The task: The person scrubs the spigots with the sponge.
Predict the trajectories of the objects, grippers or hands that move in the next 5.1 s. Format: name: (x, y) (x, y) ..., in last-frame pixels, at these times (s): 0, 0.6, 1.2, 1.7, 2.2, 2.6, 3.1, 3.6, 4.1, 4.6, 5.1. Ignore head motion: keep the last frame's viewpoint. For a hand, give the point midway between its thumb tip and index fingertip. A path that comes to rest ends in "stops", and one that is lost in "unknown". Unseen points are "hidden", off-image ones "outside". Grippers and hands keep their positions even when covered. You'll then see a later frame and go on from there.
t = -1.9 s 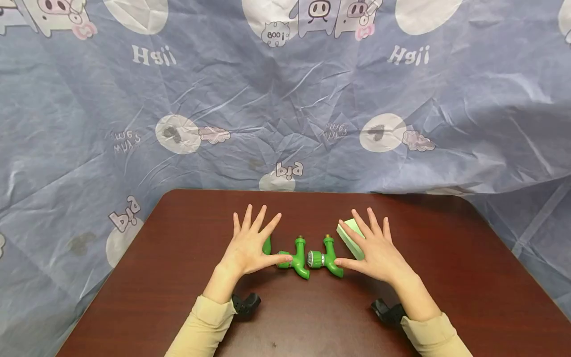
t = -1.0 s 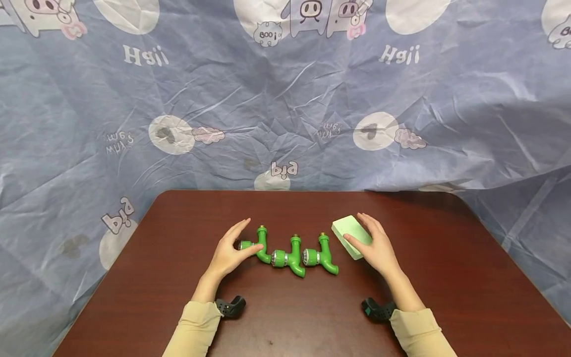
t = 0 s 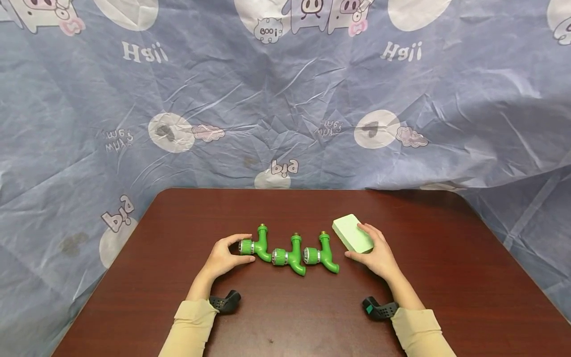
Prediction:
pale green sponge: (353, 234) (354, 233) (351, 221) (327, 207) (303, 218) (313, 212) (303, 215) (324, 207) (329, 214) (328, 213) (325, 212)
green spigot: (259, 246) (256, 240) (266, 234) (290, 221) (287, 228) (294, 224) (287, 226) (300, 222) (298, 220) (295, 218) (290, 219)
left hand: (259, 247) (254, 243) (262, 237) (286, 225) (295, 226) stops
right hand: (359, 239) (361, 239) (359, 226) (338, 216) (315, 228) (324, 222) (316, 225) (333, 216) (338, 220) stops

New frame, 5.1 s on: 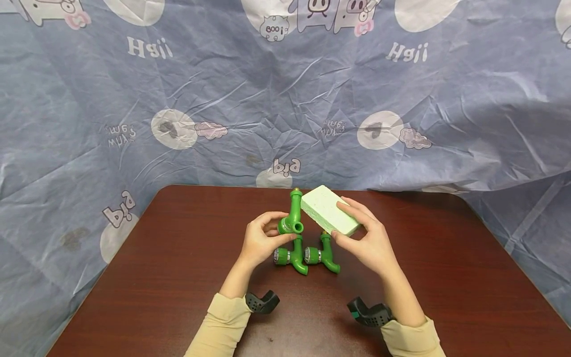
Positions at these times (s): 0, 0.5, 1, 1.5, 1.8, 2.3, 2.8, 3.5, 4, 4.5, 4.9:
pale green sponge: (329, 211) (319, 214) (322, 216) (317, 216) (333, 204) (319, 212) (321, 214) (332, 206) (338, 205) (329, 212) (328, 214)
green spigot: (294, 218) (294, 224) (295, 226) (295, 229) (299, 221) (297, 227) (296, 225) (300, 223) (307, 227) (305, 225) (302, 223)
left hand: (298, 227) (302, 228) (302, 229) (303, 230) (303, 230) (303, 230) (303, 228) (305, 230) (309, 234) (302, 226) (299, 221)
right hand: (342, 219) (333, 226) (335, 228) (332, 228) (342, 218) (333, 225) (338, 225) (345, 221) (350, 217) (343, 224) (343, 226)

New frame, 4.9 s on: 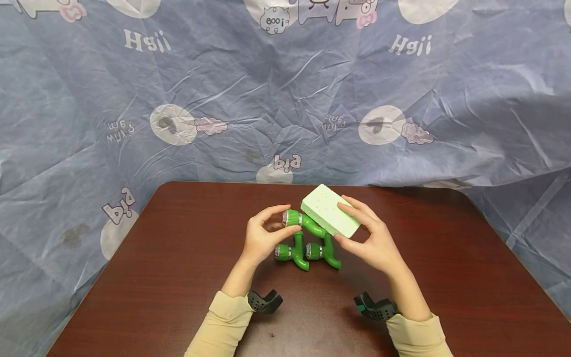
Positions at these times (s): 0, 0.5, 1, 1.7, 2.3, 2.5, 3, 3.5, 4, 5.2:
left hand: (300, 218) (300, 219) (306, 226) (309, 230) (305, 226) (303, 224) (301, 222) (301, 220) stops

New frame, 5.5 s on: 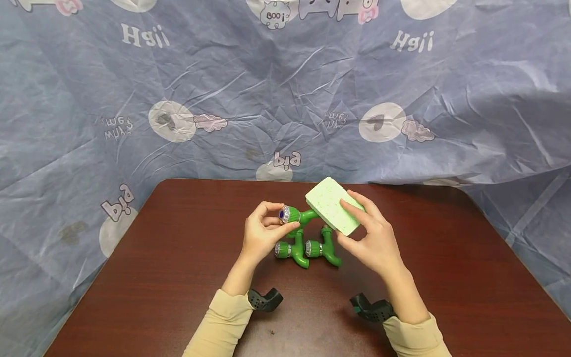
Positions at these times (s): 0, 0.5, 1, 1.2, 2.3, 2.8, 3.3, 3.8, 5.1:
pale green sponge: (335, 205) (332, 207) (323, 211) (320, 212) (318, 213) (310, 219) (330, 213) (327, 216) (331, 206)
right hand: (346, 219) (344, 219) (338, 224) (335, 225) (331, 225) (325, 230) (345, 225) (341, 226) (345, 219)

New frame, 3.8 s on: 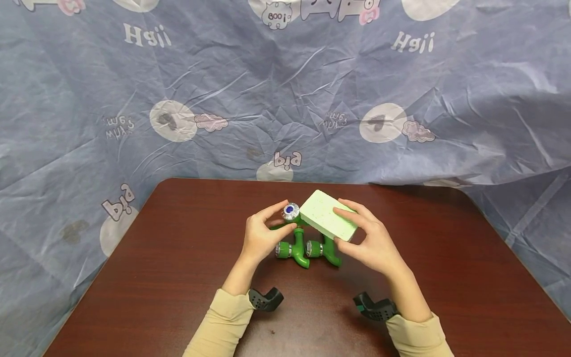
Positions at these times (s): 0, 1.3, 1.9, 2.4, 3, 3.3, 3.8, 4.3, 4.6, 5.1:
pale green sponge: (328, 216) (333, 206) (318, 216) (340, 202) (327, 210) (329, 210) (327, 213) (338, 206) (331, 216) (323, 210)
green spigot: (292, 215) (308, 221) (295, 225) (312, 221) (304, 222) (307, 222) (294, 211) (296, 203) (292, 201) (292, 213)
left hand: (298, 214) (304, 220) (303, 223) (304, 223) (305, 225) (305, 225) (297, 217) (288, 212) (287, 211) (298, 217)
right hand: (342, 226) (346, 219) (333, 227) (349, 215) (340, 222) (343, 221) (341, 225) (353, 220) (347, 227) (337, 224)

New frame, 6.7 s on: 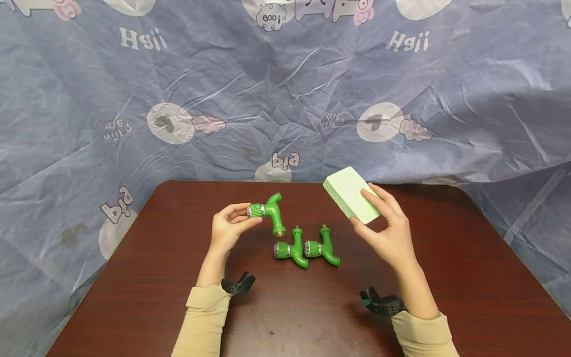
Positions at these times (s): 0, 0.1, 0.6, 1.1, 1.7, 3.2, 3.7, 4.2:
green spigot: (269, 209) (268, 211) (261, 220) (256, 225) (251, 221) stops
left hand: (262, 213) (260, 214) (254, 222) (250, 223) (244, 219) (291, 241) (290, 250) (286, 247)

